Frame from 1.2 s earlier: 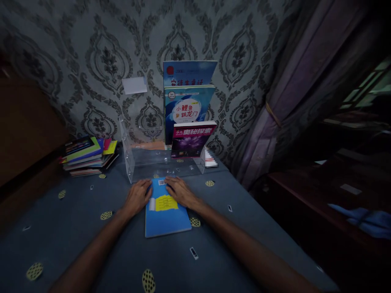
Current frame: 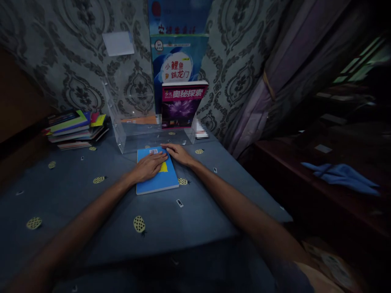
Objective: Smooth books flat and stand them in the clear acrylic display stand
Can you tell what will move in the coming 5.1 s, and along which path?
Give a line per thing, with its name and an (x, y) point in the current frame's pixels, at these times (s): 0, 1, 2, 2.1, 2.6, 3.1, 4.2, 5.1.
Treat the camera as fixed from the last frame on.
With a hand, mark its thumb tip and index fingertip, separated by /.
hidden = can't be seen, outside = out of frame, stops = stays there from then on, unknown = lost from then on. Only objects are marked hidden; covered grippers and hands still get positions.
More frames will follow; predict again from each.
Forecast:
blue book with yellow heart: (156, 169) (156, 169) (156, 168) (157, 169) (170, 224) (177, 191) (167, 169) (167, 171)
left hand: (160, 165)/(169, 158) (165, 185)/(180, 186) (156, 178)/(158, 164) (153, 179)/(152, 162) (158, 270)/(162, 213) (142, 199)/(156, 183) (150, 159)/(151, 156) (150, 158)/(152, 153)
right hand: (166, 149)/(159, 146) (164, 155)/(159, 149) (169, 180)/(160, 168) (168, 184)/(160, 170) (195, 267)/(177, 231) (197, 191)/(187, 184) (176, 161)/(172, 156) (160, 153)/(154, 150)

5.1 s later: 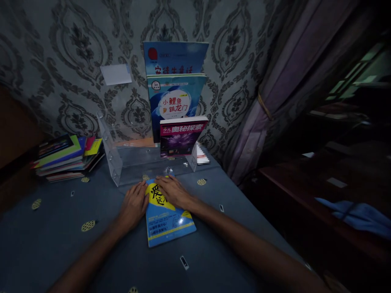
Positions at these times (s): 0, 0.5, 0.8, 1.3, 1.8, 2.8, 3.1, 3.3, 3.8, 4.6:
blue book with yellow heart: (167, 209) (167, 210) (162, 216) (161, 223) (160, 223) (160, 223) (160, 222) (157, 218) stops
left hand: (147, 193)/(150, 185) (147, 194)/(150, 186) (148, 195)/(153, 187) (185, 208)/(177, 197) (183, 206)/(180, 198) (184, 226)/(179, 206) (163, 270)/(172, 237) (168, 260)/(173, 235) stops
right hand: (159, 188)/(152, 183) (168, 187)/(163, 182) (174, 197)/(168, 188) (186, 191)/(178, 187) (190, 188)/(183, 183) (185, 203)/(179, 196) (181, 211)/(178, 194) (178, 203)/(173, 190) (183, 233)/(173, 228) (184, 268)/(173, 260)

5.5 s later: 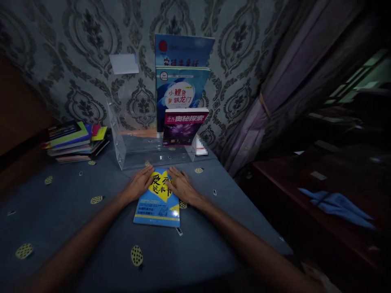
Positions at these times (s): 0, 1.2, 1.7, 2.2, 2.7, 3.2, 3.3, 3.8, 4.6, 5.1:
blue book with yellow heart: (159, 196) (158, 197) (159, 197) (170, 177) (172, 169) (191, 113) (189, 114) (182, 127) stops
left hand: (152, 177)/(155, 170) (151, 177)/(150, 167) (149, 174)/(152, 174) (145, 159)/(146, 156) (162, 164)/(162, 155) (174, 111)/(172, 108) (174, 114)/(172, 111) (171, 122)/(166, 114) (168, 122)/(166, 125) (167, 122)/(166, 124)
right hand: (166, 183)/(165, 172) (164, 224)/(165, 195) (168, 216)/(169, 190) (186, 178)/(192, 159) (188, 172)/(186, 163) (202, 118)/(204, 108) (201, 121)/(202, 111) (198, 130)/(195, 123) (197, 131)/(193, 119) (198, 126)/(194, 117)

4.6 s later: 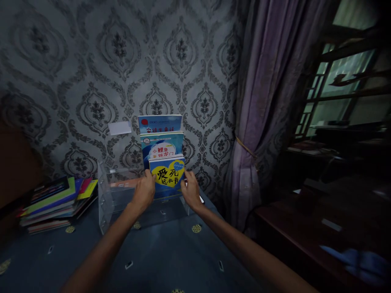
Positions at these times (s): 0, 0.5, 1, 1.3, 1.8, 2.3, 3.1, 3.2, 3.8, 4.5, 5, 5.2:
black book with colorful pictures: (50, 189) (50, 189) (50, 189) (50, 189) (50, 189) (50, 189) (50, 189) (46, 191) (37, 199) outside outside outside
left hand: (153, 176)/(153, 178) (153, 175)/(152, 177) (153, 174)/(152, 174) (152, 174)/(153, 175) (152, 176)/(153, 178) (114, 201)/(118, 195) (53, 196)/(46, 193) (53, 197)/(45, 194) (20, 221)/(42, 203) outside/(66, 292) outside/(85, 283) outside/(111, 285)
right hand: (183, 181)/(178, 170) (184, 176)/(179, 168) (184, 177)/(178, 170) (183, 176)/(179, 169) (185, 180)/(179, 173) (184, 192)/(182, 181) (178, 241)/(175, 238) (178, 242)/(174, 239) (176, 242)/(173, 242) (173, 251)/(168, 249) (173, 254)/(165, 253) (173, 254)/(165, 251)

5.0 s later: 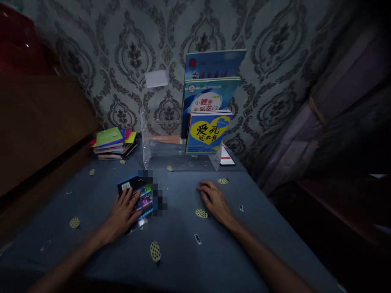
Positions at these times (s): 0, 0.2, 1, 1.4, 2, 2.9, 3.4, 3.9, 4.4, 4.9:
black book with colorful pictures: (136, 203) (153, 207) (188, 201) stops
left hand: (139, 209)/(139, 192) (154, 217)/(156, 196) (171, 190)/(174, 180) (173, 190)/(174, 180) (174, 188)/(176, 178) (202, 207)/(212, 200) (206, 227)/(219, 223) (172, 181)/(179, 175) stops
right hand: (202, 192)/(195, 190) (202, 192)/(195, 189) (172, 188)/(164, 177) (186, 185)/(180, 178) (199, 179)/(191, 172) (200, 174)/(193, 168) (198, 177)/(192, 170) (187, 184)/(182, 180) (172, 204)/(166, 200) (177, 235)/(169, 222)

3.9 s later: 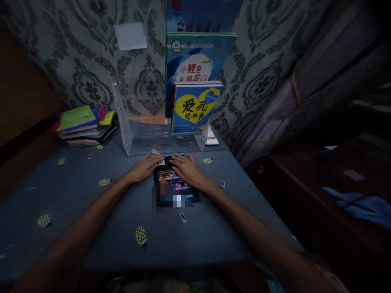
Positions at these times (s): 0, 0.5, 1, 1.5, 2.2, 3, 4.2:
left hand: (157, 164)/(165, 158) (155, 163)/(163, 156) (155, 163)/(163, 156) (156, 163)/(163, 156) (173, 160)/(181, 158) (177, 168)/(188, 165) (184, 194)/(198, 190)
right hand: (173, 167)/(168, 162) (157, 189)/(152, 184) (163, 217)/(155, 207) (199, 213)/(187, 202) (202, 214)/(191, 200) (202, 214)/(193, 200) (203, 212)/(192, 203)

